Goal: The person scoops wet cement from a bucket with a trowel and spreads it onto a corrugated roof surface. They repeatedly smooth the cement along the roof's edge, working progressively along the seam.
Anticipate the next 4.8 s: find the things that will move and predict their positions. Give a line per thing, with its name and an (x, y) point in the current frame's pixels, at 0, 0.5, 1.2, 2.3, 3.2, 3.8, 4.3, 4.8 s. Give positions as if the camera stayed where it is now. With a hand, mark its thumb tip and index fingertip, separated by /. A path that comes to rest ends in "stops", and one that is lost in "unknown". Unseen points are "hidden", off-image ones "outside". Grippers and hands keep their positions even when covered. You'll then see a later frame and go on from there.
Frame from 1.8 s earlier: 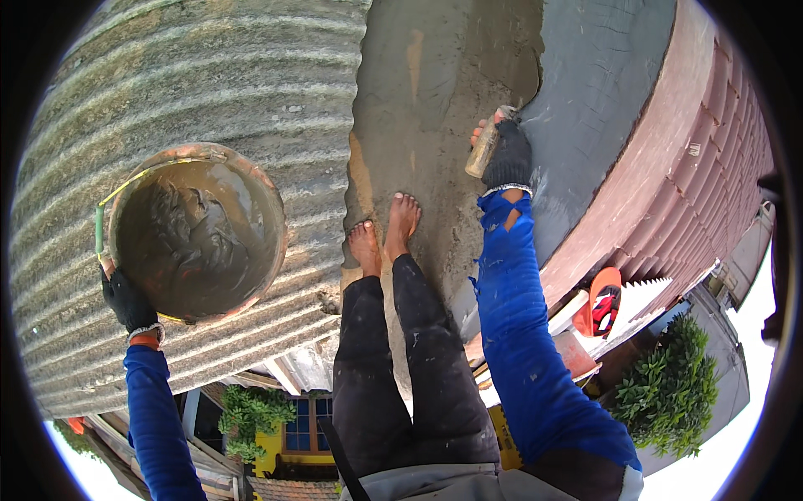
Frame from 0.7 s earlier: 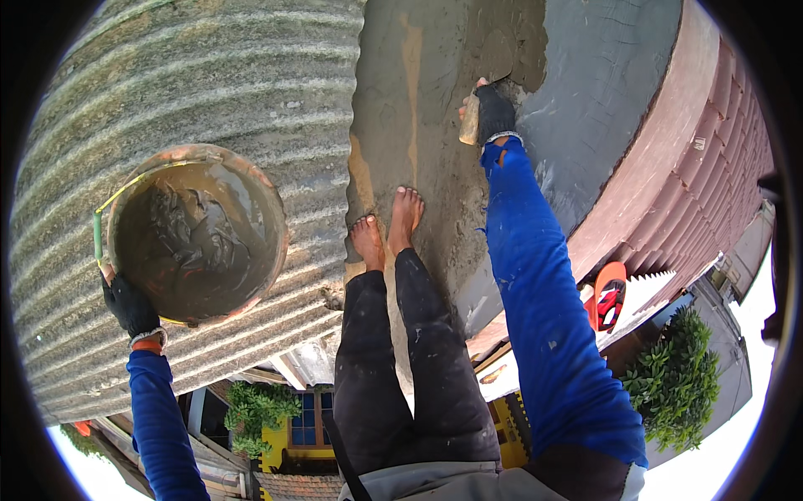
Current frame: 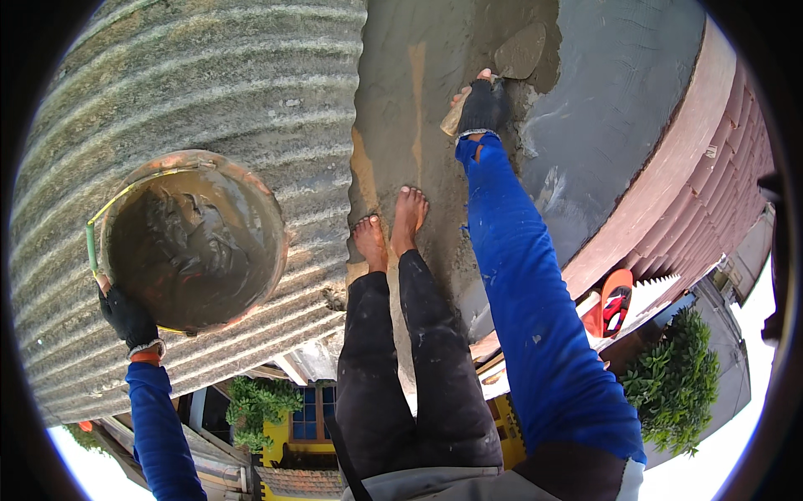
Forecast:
steel trowel with wooden handle: (502, 71) (476, 82) (469, 92) (485, 80) (290, 256) (244, 258) (278, 286) (296, 278)
orange cement bucket with green handle grip: (193, 242) (194, 243) (200, 242) (198, 242) (203, 231) (188, 246) (194, 240) (203, 227)
left hand: (105, 280)/(110, 269) (103, 285)/(107, 270) (114, 285)/(103, 274) (110, 289)/(100, 274) (109, 264)/(127, 252) (107, 259)/(128, 251) (107, 257)/(126, 249) (108, 262)/(121, 250)
right hand: (485, 71)/(475, 85) (464, 84)/(454, 96) (463, 88)/(455, 102) (461, 80)/(464, 88) (355, 267)/(321, 230) (266, 256)/(254, 243) (320, 302)/(300, 273) (324, 298)/(315, 267)

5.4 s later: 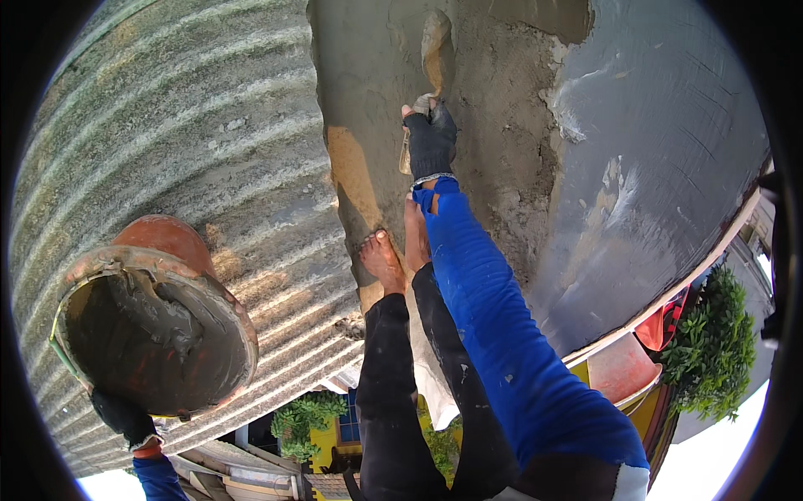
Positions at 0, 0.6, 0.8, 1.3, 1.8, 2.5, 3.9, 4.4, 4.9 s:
steel trowel with wooden handle: (432, 85) (477, 80) (496, 90) (441, 73) (478, 63) (464, 39) (435, 52) (428, 69) (435, 66)
orange cement bucket with green handle grip: (157, 328) (167, 323) (169, 319) (167, 321) (171, 320) (171, 330) (174, 329) (166, 338) (164, 337)
right hand: (405, 107)/(413, 108) (466, 92)/(460, 102) (491, 105)/(482, 118) (421, 89)/(425, 96) (470, 70)/(465, 82) (450, 46)/(447, 59) (433, 61)/(430, 79) (427, 76)/(419, 90) (434, 79)/(428, 91)

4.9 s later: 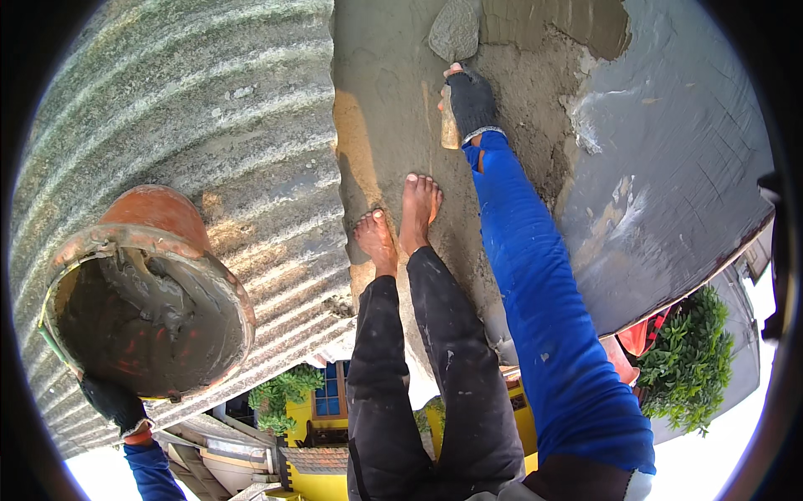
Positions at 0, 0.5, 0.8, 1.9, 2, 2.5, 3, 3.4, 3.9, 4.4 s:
steel trowel with wooden handle: (453, 53) (410, 91) (450, 37) (494, 73) (502, 74) (530, 104) (485, 47) (539, 78) (486, 25) (581, 58)
orange cement bucket with green handle grip: (151, 311) (150, 312) (149, 311) (158, 287) (159, 284) (166, 278) (160, 282) (166, 278) stops
left hand: (95, 372)/(81, 361) (95, 373)/(83, 363) (95, 373)/(83, 363) (102, 352)/(77, 344) (100, 350)/(77, 340) (90, 348)/(80, 332) (92, 352)/(77, 339) (87, 345)/(90, 327) (93, 347)/(79, 336) (83, 339)/(95, 317)
right hand: (451, 65)/(442, 76) (423, 100)/(409, 112) (456, 42)/(441, 53) (463, 89)/(476, 86) (472, 92)/(483, 94) (491, 116)/(507, 120) (463, 59)/(467, 63) (516, 78)/(519, 88) (459, 34)/(476, 36) (561, 63)/(560, 75)

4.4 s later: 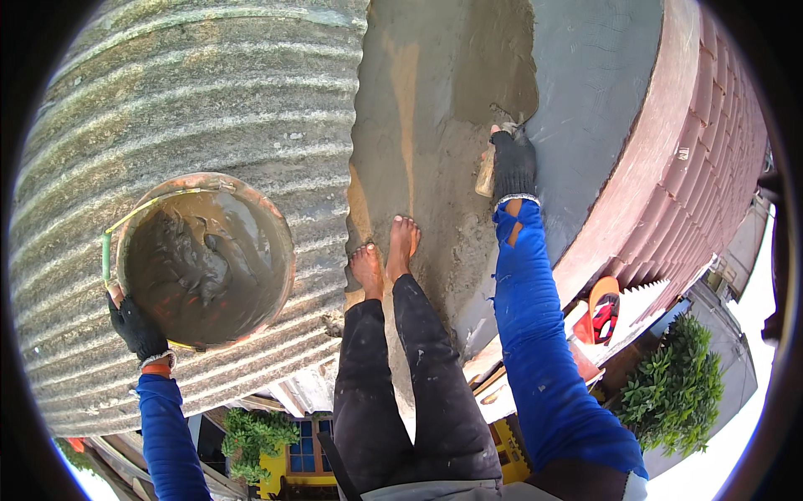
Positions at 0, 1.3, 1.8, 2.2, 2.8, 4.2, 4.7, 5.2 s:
steel trowel with wooden handle: (508, 123) (532, 140) (429, 314) (348, 321) (243, 265) (285, 319) (352, 151) (390, 75)
orange cement bucket with green handle grip: (205, 261) (214, 254) (216, 252) (213, 253) (210, 257) (213, 251) (200, 274) (201, 305)
left hand: (112, 289)/(126, 278) (123, 279)/(138, 269) (129, 269)/(139, 265) (124, 270)/(134, 259) (124, 264)/(138, 259) (122, 269)/(138, 263) (112, 297)/(121, 284) (118, 329)/(114, 321)
right hand: (495, 128)/(496, 136) (496, 166)/(526, 162) (435, 357)/(459, 316) (394, 366)/(391, 323) (287, 271)/(266, 249) (326, 325)/(305, 300) (373, 184)/(371, 156) (391, 102)/(396, 95)

